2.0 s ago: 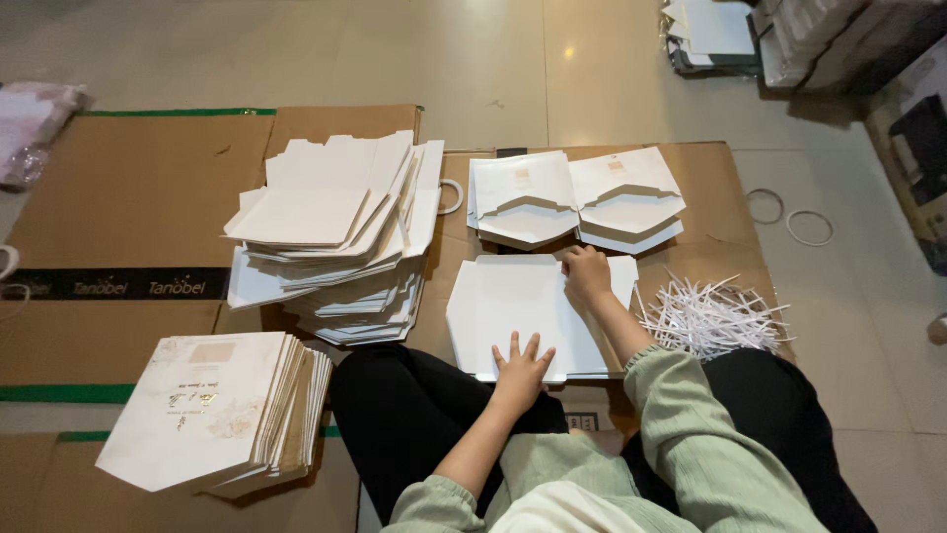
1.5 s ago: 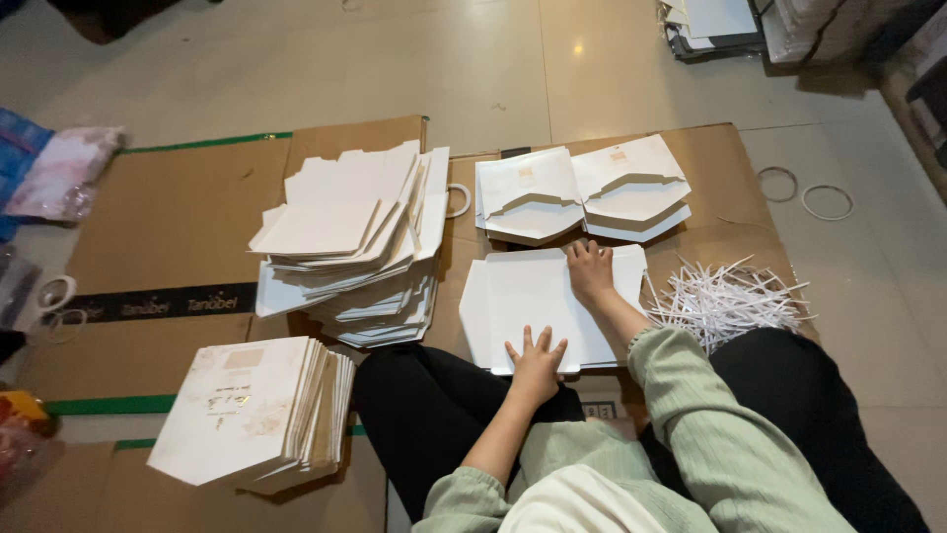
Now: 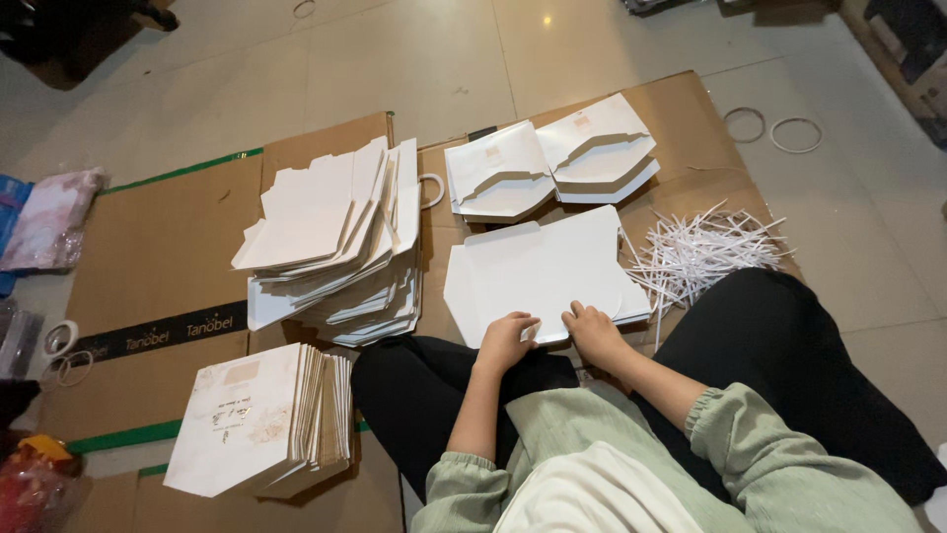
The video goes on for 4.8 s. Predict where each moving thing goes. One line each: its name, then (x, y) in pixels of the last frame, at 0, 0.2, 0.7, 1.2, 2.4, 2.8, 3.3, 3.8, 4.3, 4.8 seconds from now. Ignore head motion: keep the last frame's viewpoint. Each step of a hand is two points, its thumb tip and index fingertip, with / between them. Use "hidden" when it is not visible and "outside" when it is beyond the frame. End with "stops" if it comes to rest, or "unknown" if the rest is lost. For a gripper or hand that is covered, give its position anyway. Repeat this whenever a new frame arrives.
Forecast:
white card envelope: (542, 278) (542, 278) (540, 278) (520, 283) (506, 283) (504, 283) (540, 303) (537, 302) (547, 294) (539, 305)
left hand: (534, 346)/(539, 322) (533, 344)/(535, 328) (532, 338)/(533, 335) (533, 334)/(541, 329) (496, 332)/(484, 327) (498, 332)/(481, 322) (495, 302)/(460, 281) (506, 303)/(483, 280) (520, 316)/(516, 322) (528, 353)/(499, 343)
right hand: (575, 328)/(571, 321) (582, 327)/(565, 313) (631, 261)/(664, 236) (570, 283)/(547, 280) (531, 331)/(526, 278) (511, 325)/(518, 284) (521, 275)/(496, 270) (488, 243)/(483, 246) (491, 281)/(476, 266) (484, 306)/(475, 267)

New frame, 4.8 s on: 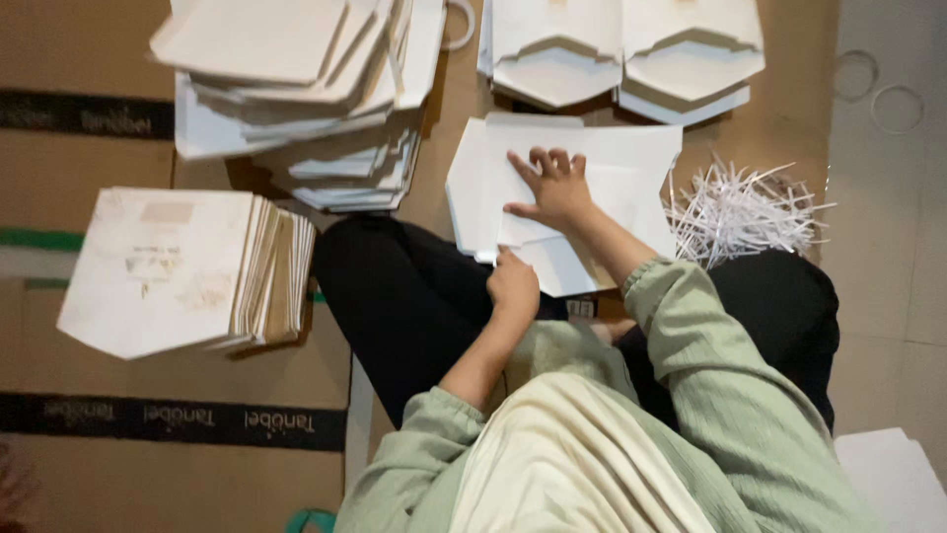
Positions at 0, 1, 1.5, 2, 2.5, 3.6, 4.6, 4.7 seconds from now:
white card envelope: (562, 222) (587, 235) (670, 165) (733, 60) stops
white card envelope: (488, 185) (488, 185) (488, 185) (572, 197) (551, 198) (566, 197) (565, 191) (565, 187)
left hand: (528, 268)/(500, 248) (531, 259)/(512, 251) (515, 241)/(510, 211) (569, 278)/(566, 234) (561, 282)/(572, 227) (559, 284)/(571, 237) (541, 270)/(551, 244) (541, 268)/(550, 241)
right hand: (508, 211)/(509, 157) (529, 312)/(532, 269) (687, 221)/(668, 189) (696, 104)/(688, 85) (610, 143)/(603, 142) (593, 263)/(599, 269) (600, 269)/(598, 260) (597, 267)/(596, 262)

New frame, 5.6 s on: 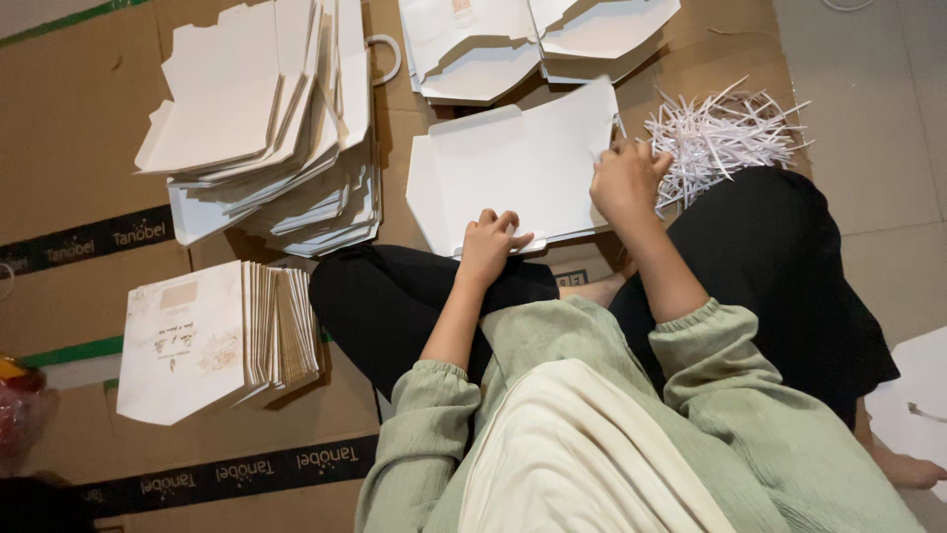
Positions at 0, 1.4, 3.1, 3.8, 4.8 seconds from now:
white card envelope: (511, 175) (482, 181) (564, 189) (554, 187) (550, 130)
left hand: (514, 242)/(531, 241) (478, 236)/(461, 228) (507, 214)/(507, 214) (506, 259)/(497, 239) (374, 227)/(369, 206)
right hand: (595, 167)/(602, 167) (515, 238)/(507, 171) (467, 176)/(455, 160) (470, 218)/(458, 160) (570, 200)/(524, 173)

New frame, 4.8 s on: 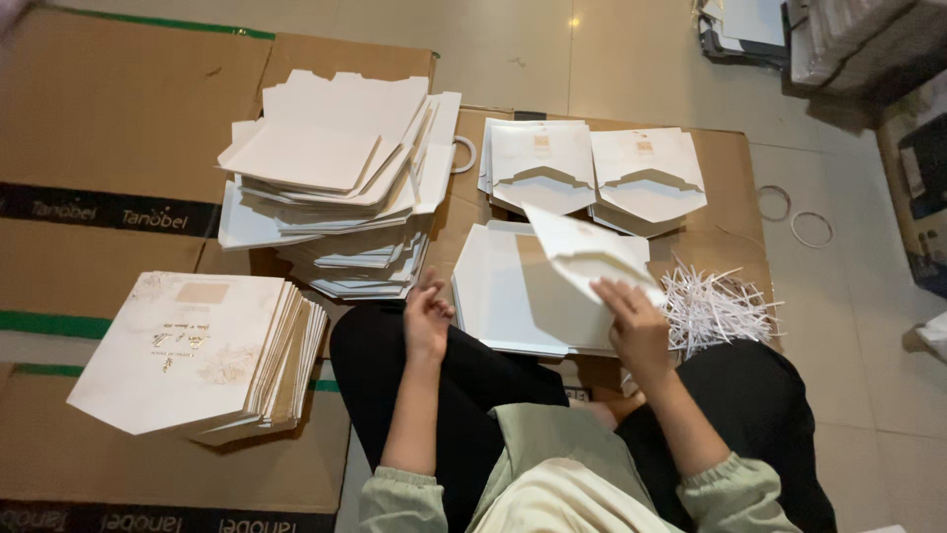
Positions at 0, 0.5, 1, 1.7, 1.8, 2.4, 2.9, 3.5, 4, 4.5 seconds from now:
white card envelope: (589, 259) (653, 183) stops
white card envelope: (525, 293) (525, 293) (545, 290) (554, 286) (556, 286) (571, 290) (576, 289) (584, 287) (566, 281) (581, 281)
left hand: (433, 290)/(432, 271) (493, 302)/(492, 279) (539, 359)/(547, 324) (544, 362)/(555, 324) (544, 362)/(556, 325) (546, 364)/(562, 326) (548, 364)/(562, 325) (548, 356)/(559, 327) (542, 340)/(548, 332) (542, 343)/(562, 346)
right hand: (619, 321)/(592, 287) (543, 222)/(532, 195) (576, 246)/(579, 242) (609, 251)/(606, 247) (615, 277)/(612, 278) (583, 343)/(584, 344) (583, 343)/(580, 337) (662, 310)/(666, 305) (626, 313)/(626, 304) (640, 305)/(633, 283)

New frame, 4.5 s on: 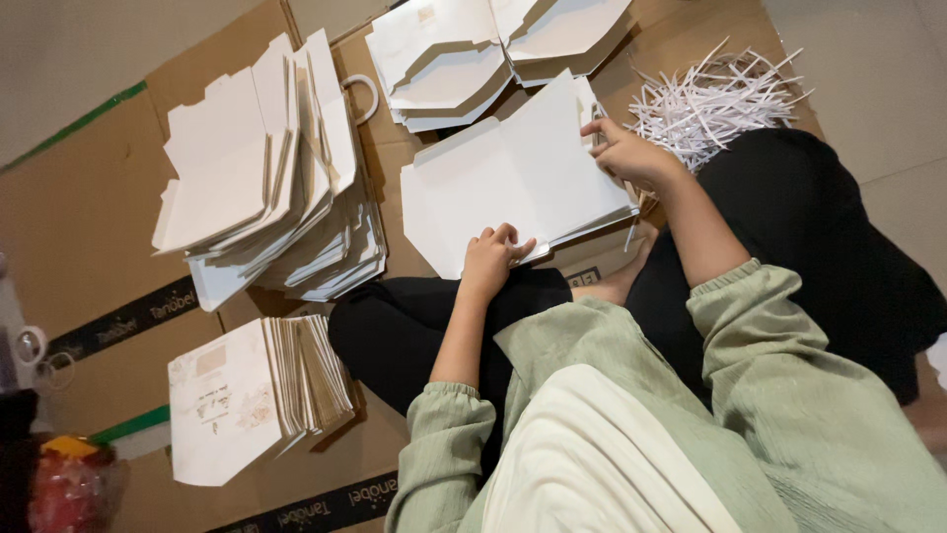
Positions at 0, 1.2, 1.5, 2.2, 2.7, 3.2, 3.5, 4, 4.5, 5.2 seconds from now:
white card envelope: (511, 178) (480, 195) (477, 191) (471, 197) (510, 207) (512, 199) (523, 195) (516, 200) (525, 195) (525, 159)
left hand: (515, 254)/(536, 247) (475, 248)/(461, 229) (497, 269)/(461, 244) (483, 256)/(464, 255) (467, 228)/(427, 203) (501, 209)/(466, 188) (511, 200)/(490, 201) (515, 263)/(481, 249) (518, 263)/(501, 252) (445, 248)/(448, 228)
right hand: (594, 164)/(579, 141) (541, 244)/(500, 188) (534, 243)/(502, 187) (466, 226)/(463, 179) (487, 167)/(452, 166) (446, 162)/(435, 156) (462, 189)/(451, 167) (458, 204)/(442, 169) (462, 229)/(448, 168) (560, 211)/(533, 197)

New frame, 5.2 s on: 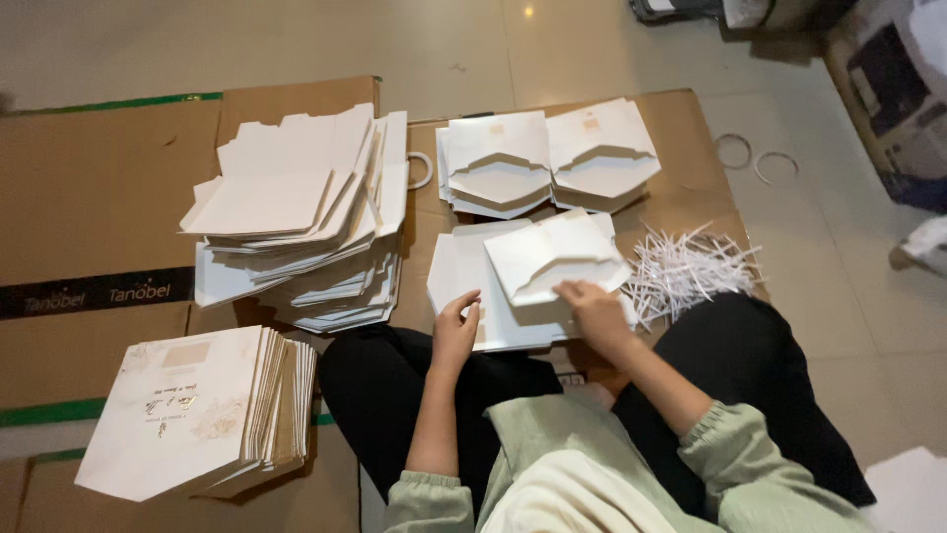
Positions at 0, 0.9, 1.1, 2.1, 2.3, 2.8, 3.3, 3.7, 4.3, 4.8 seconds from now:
white card envelope: (555, 259) (599, 163) stops
white card envelope: (481, 281) (512, 284) (514, 284) (519, 288) (526, 292) (525, 289) (524, 285) (524, 286) (516, 286) (499, 285)
left hand: (476, 308)/(482, 292) (531, 356)/(532, 311) (532, 355)/(533, 312) (532, 361)/(533, 319) (534, 362)/(534, 321) (515, 357)/(522, 330) (512, 349)/(509, 340) (512, 338)/(517, 338) (515, 345)/(528, 342) (471, 322)/(463, 299)
right hand: (575, 308)/(557, 290) (544, 236)/(542, 232) (539, 236)/(541, 234) (566, 334)/(567, 335) (566, 339)/(567, 345) (561, 341)/(557, 333) (561, 338)/(557, 335) (723, 255)/(717, 252) (570, 287)/(564, 289) (542, 334)/(525, 280)

